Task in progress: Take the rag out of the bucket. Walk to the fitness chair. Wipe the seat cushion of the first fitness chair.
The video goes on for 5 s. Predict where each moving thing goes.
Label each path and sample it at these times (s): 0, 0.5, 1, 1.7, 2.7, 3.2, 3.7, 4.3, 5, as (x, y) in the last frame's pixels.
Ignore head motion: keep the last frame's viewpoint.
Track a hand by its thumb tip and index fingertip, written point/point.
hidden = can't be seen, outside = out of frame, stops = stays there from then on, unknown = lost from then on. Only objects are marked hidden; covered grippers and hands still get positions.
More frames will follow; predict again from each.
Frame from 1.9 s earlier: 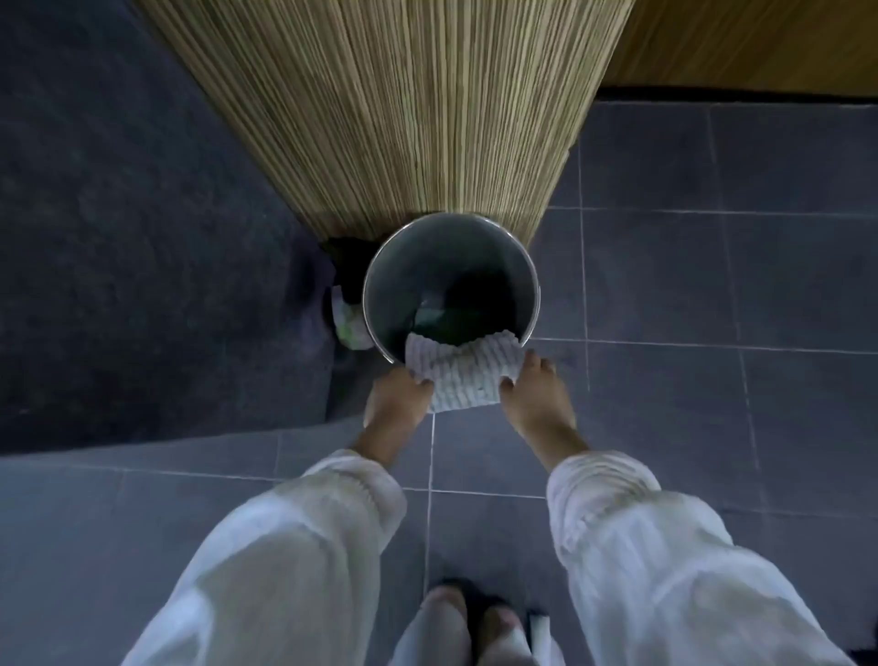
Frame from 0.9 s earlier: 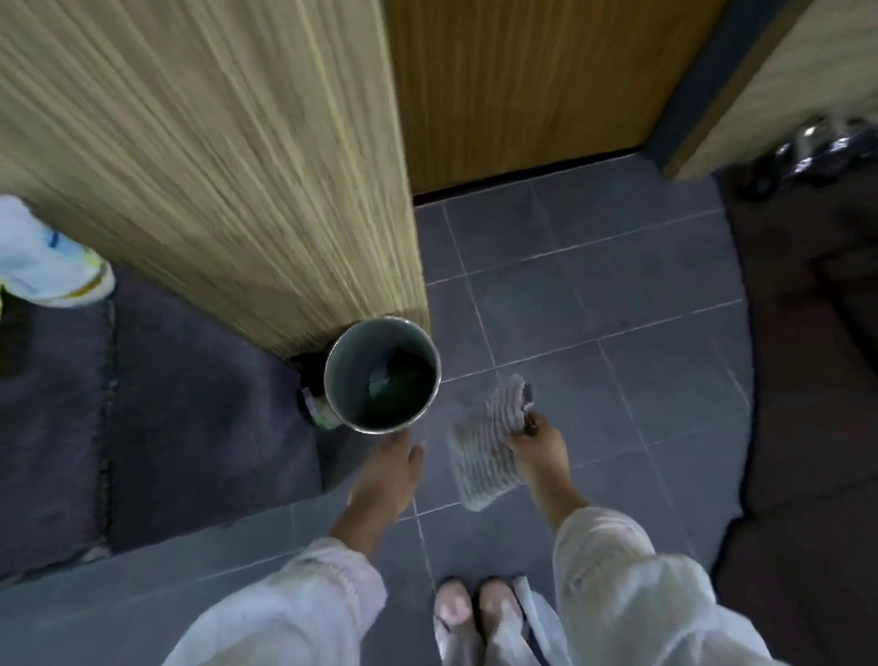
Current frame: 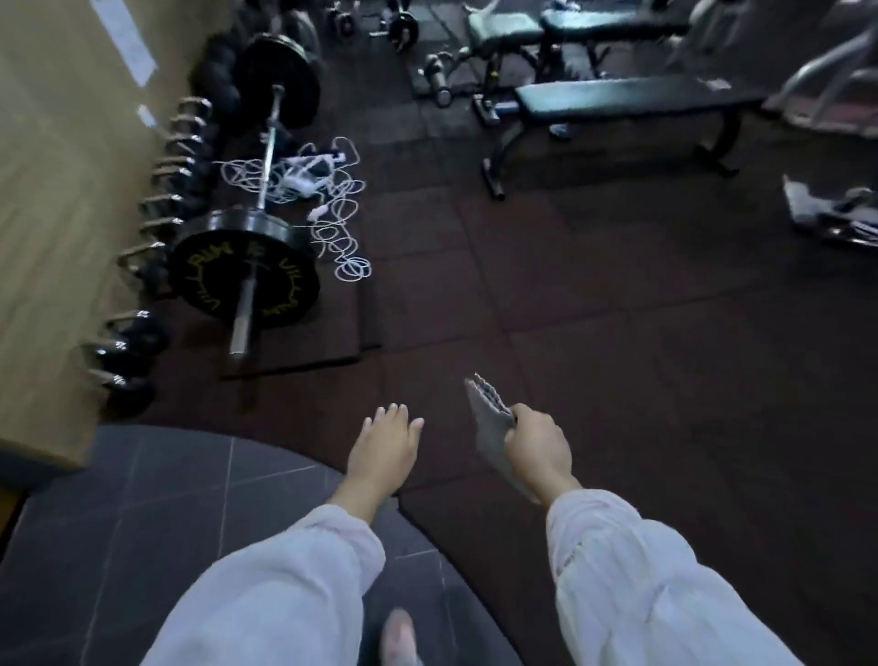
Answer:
gray ribbed rag: (494, 428) (601, 327) (646, 196) (664, 68) (576, 52) (552, 102) (543, 97) (541, 94) (531, 90)
left hand: (414, 417)/(407, 407) (549, 295)/(540, 301) (619, 166)/(602, 177) (639, 41)/(620, 64) (538, 61)/(536, 72) (528, 105)/(524, 112) (528, 112)/(530, 116) (525, 108)/(526, 114) (520, 104)/(522, 109)
right hand: (521, 426)/(512, 420) (628, 330)/(619, 328) (671, 189)/(663, 192) (680, 62)/(672, 67) (581, 59)/(579, 56) (550, 110)/(543, 104) (539, 101)/(533, 98) (537, 99)/(530, 96) (531, 94)/(523, 96)

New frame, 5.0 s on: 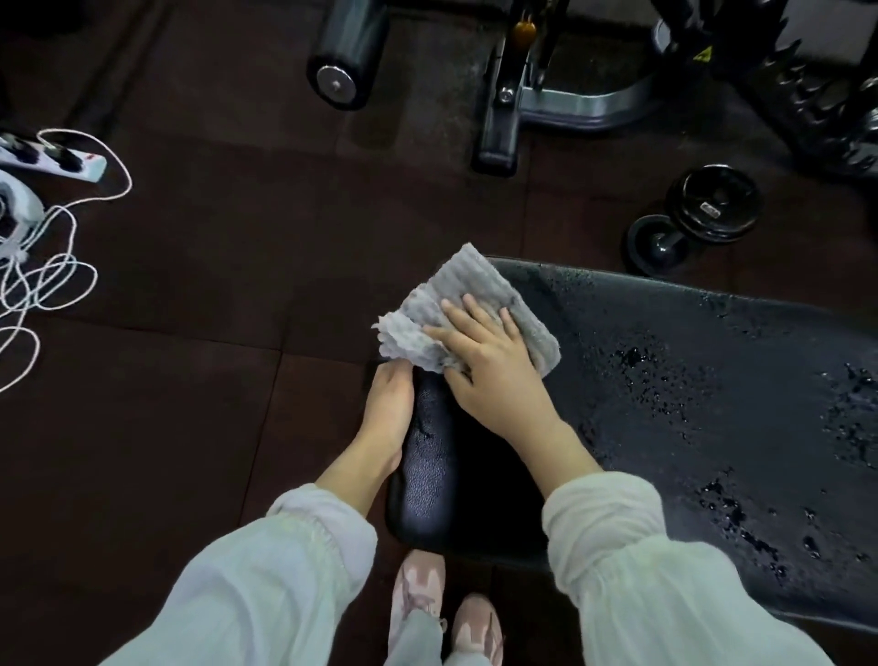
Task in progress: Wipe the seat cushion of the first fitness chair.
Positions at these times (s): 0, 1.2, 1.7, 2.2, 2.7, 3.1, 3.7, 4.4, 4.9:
gray ribbed rag: (466, 319) (494, 289) (561, 280) (573, 281) (642, 324) (671, 428) (665, 512) (727, 357) (753, 337)
left hand: (409, 352)/(426, 348) (414, 338)/(417, 333) (489, 343)/(477, 308) (490, 344)/(480, 304) (495, 343)/(480, 300) (490, 344)/(482, 297) (484, 341)/(481, 297) (557, 344)/(551, 299) (569, 347)/(549, 303)
right hand: (447, 359)/(425, 330) (480, 325)/(462, 295) (534, 308)/(524, 268) (553, 294)/(542, 269) (608, 353)/(601, 313) (652, 455)/(646, 409) (643, 544)/(639, 494) (699, 372)/(705, 328) (724, 361)/(729, 315)

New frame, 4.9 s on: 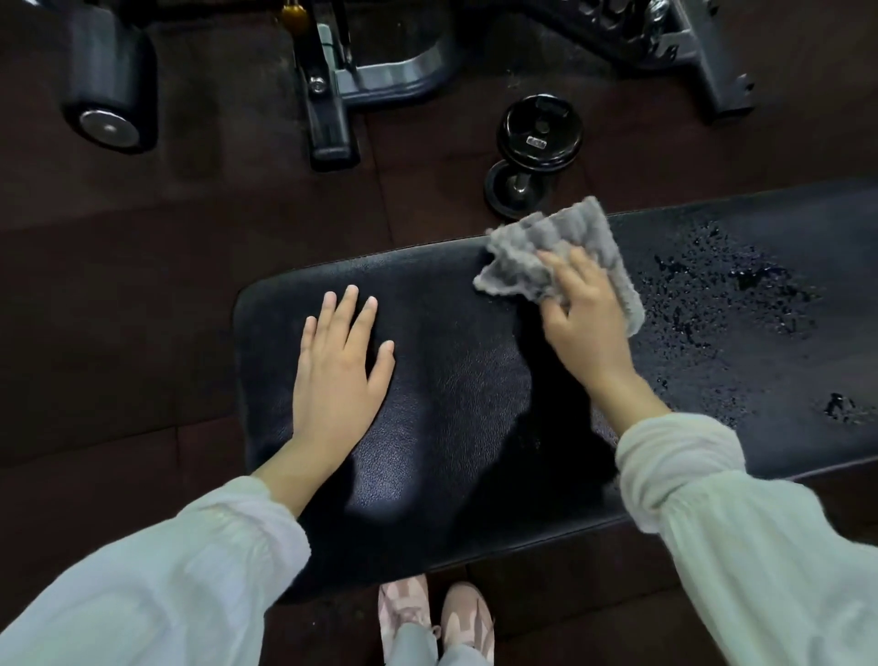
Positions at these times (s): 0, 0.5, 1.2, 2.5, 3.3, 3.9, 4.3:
gray ribbed rag: (562, 264) (524, 290) (631, 240) (703, 351) (576, 467) (657, 414) (759, 313)
left hand: (387, 339)/(365, 298) (392, 319)/(373, 280) (463, 286)/(433, 254) (537, 321)/(528, 277) (539, 320)/(531, 272) (589, 319)/(588, 262) (601, 308)/(588, 257)
right hand: (546, 296)/(538, 249) (519, 324)/(498, 292) (621, 278)/(605, 243) (687, 382)/(678, 337) (562, 508)/(544, 466) (651, 465)/(617, 418) (741, 344)/(725, 301)

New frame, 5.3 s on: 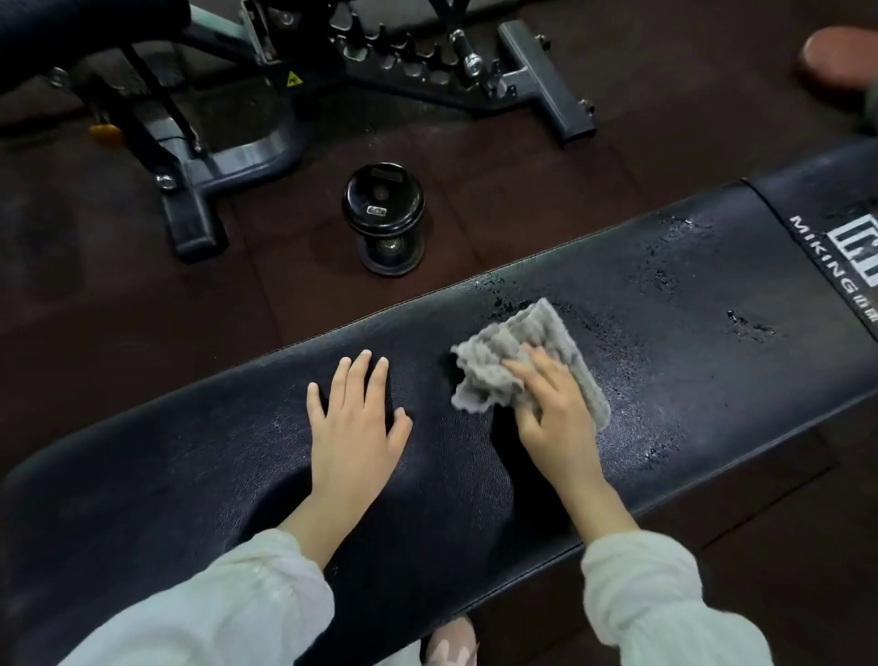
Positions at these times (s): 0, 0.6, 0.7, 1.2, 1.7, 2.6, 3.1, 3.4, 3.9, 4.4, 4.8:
gray ribbed rag: (530, 363) (522, 298) (479, 291) (527, 279) (538, 292) (531, 297) (518, 286) (582, 273) (637, 380) (595, 439) (633, 454)
left hand: (396, 409)/(376, 378) (373, 362)/(359, 342) (375, 364)/(361, 343) (372, 360)/(360, 345) (372, 362)/(361, 345) (458, 329)/(435, 296) (453, 331)/(431, 304) (453, 330)/(432, 298) (459, 326)/(438, 288) (470, 331)/(445, 294) (470, 332)/(444, 295)
right hand: (522, 403)/(504, 363) (508, 325)/(495, 293) (458, 317)/(447, 294) (509, 307)/(497, 282) (534, 328)/(518, 296) (532, 341)/(507, 306) (509, 318)/(493, 294) (568, 298)/(560, 271) (632, 412)/(611, 379) (590, 465)/(568, 444) (633, 485)/(606, 458)

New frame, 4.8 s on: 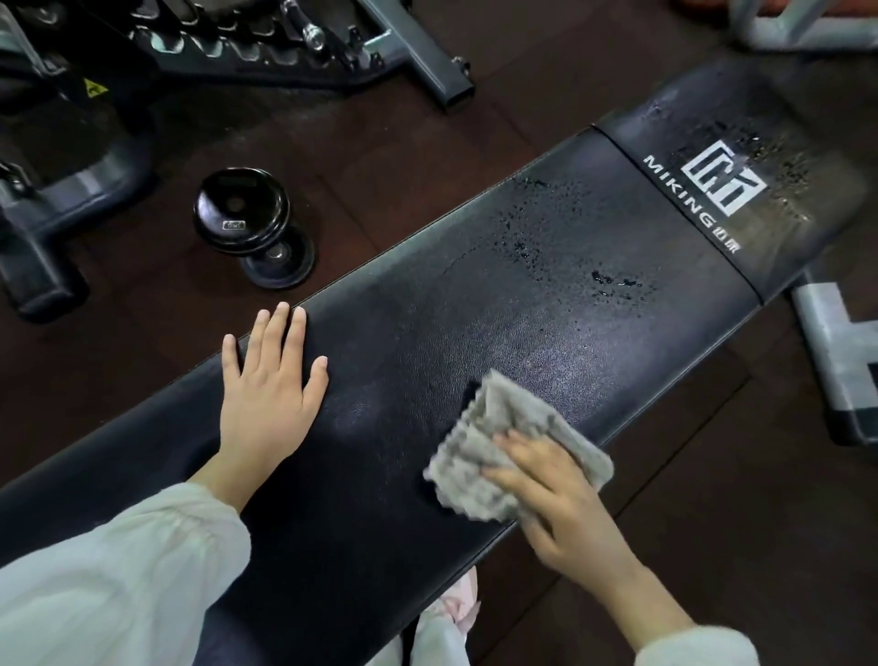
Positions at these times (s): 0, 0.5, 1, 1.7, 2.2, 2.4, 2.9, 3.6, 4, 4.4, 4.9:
gray ribbed rag: (512, 450) (434, 289) (422, 239) (436, 230) (437, 238) (482, 247) (526, 267) (562, 206) (499, 239) (481, 198) (549, 226)
left hand: (320, 357)/(292, 318) (318, 358)/(294, 320) (317, 358)/(293, 321) (380, 298)/(359, 277) (380, 301)/(362, 279) (381, 297)/(362, 272) (407, 279)/(386, 252) (438, 267)/(417, 247) (437, 275)/(417, 254) (438, 270)/(417, 252) (475, 273)/(453, 246)
right hand: (514, 483)/(486, 460) (427, 332)/(405, 301) (417, 276)/(400, 257) (431, 268)/(412, 241) (436, 264)/(416, 254) (493, 272)/(465, 266) (531, 307)/(504, 276) (570, 232)/(544, 220) (509, 273)/(479, 258) (482, 218)/(460, 209) (544, 263)/(521, 238)

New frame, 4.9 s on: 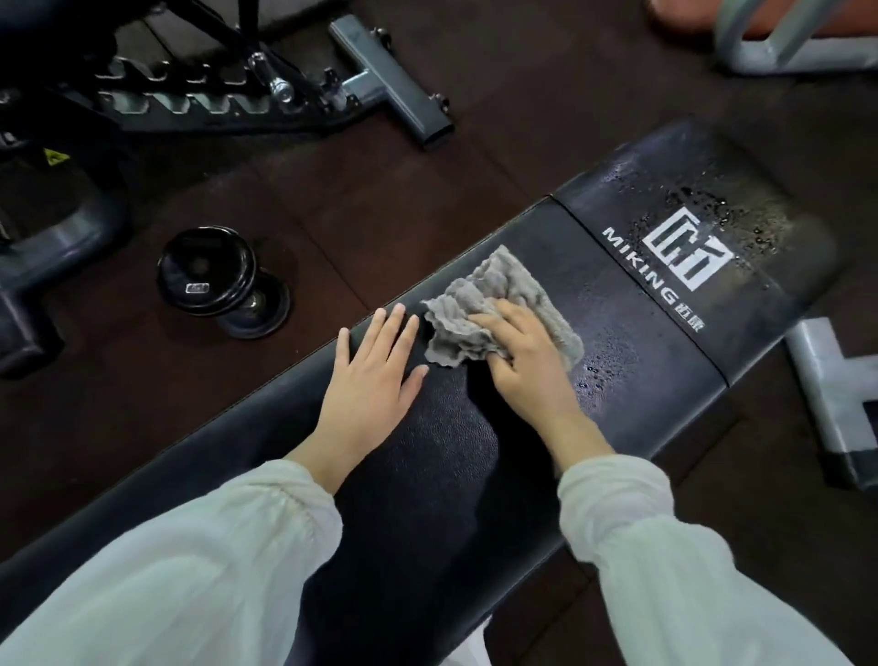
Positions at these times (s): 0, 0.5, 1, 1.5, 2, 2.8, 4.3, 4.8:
gray ribbed rag: (501, 313) (545, 342) (582, 347) (642, 371) (635, 385) (565, 410) (546, 261) (519, 247)
left hand: (422, 366)/(405, 329) (426, 373)/(407, 328) (427, 372)/(406, 327) (500, 384)/(487, 339) (511, 387)/(501, 344) (493, 367)/(486, 333) (489, 312)/(466, 287) (482, 305)/(454, 285)
right hand: (495, 353)/(474, 322) (528, 379)/(520, 343) (565, 376)/(559, 344) (626, 399)/(615, 368) (625, 417)/(607, 386) (563, 444)/(539, 413) (550, 294)/(525, 278) (520, 277)/(493, 269)

